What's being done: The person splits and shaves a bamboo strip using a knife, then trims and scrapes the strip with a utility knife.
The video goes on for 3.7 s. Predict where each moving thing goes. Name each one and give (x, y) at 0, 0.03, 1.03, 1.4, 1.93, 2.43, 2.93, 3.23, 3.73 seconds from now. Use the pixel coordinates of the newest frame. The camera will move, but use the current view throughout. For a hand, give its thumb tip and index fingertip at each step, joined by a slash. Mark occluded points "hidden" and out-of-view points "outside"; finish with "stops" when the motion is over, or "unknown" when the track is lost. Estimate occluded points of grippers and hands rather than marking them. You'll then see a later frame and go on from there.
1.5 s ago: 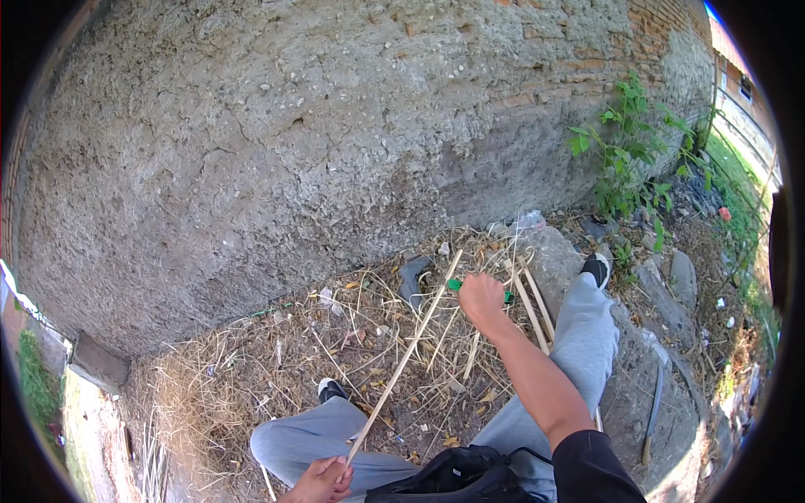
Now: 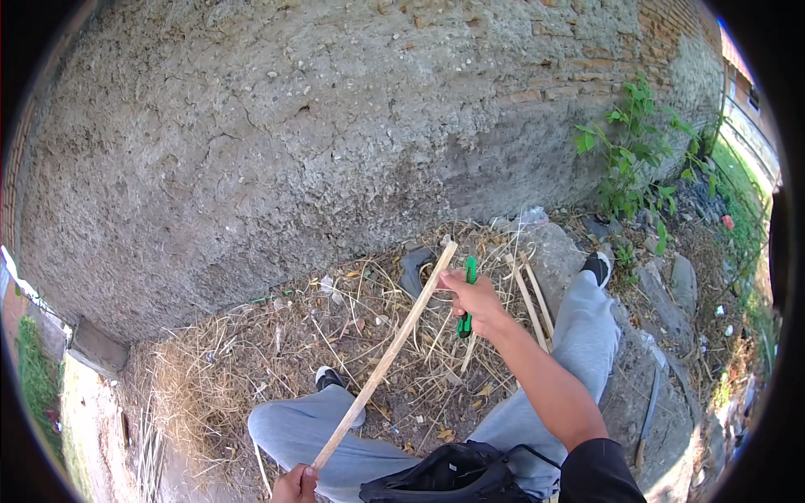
long bamboo strip: (385, 362) (385, 362) (388, 363) (388, 364) (383, 367) (297, 351) (329, 323) (374, 330) (409, 333)
green utility knife: (468, 297) (468, 297) (478, 283) (482, 284) (475, 273) (496, 273) (521, 255) (494, 276) (475, 295)
left hand: (310, 472)/(313, 474) (310, 472)/(313, 474) (307, 471)/(307, 465) (308, 469)/(308, 466) (303, 466)/(302, 460) (264, 423)/(263, 434) (279, 384)/(283, 394) (314, 396)/(318, 405) (359, 421)/(346, 414)
right hand: (442, 277)/(440, 281) (443, 276)/(441, 280) (456, 267)/(452, 269) (460, 268)/(457, 270) (462, 272)/(465, 271) (477, 256)/(475, 260) (502, 255)/(509, 253) (467, 257)/(464, 255) (446, 281)/(443, 278)

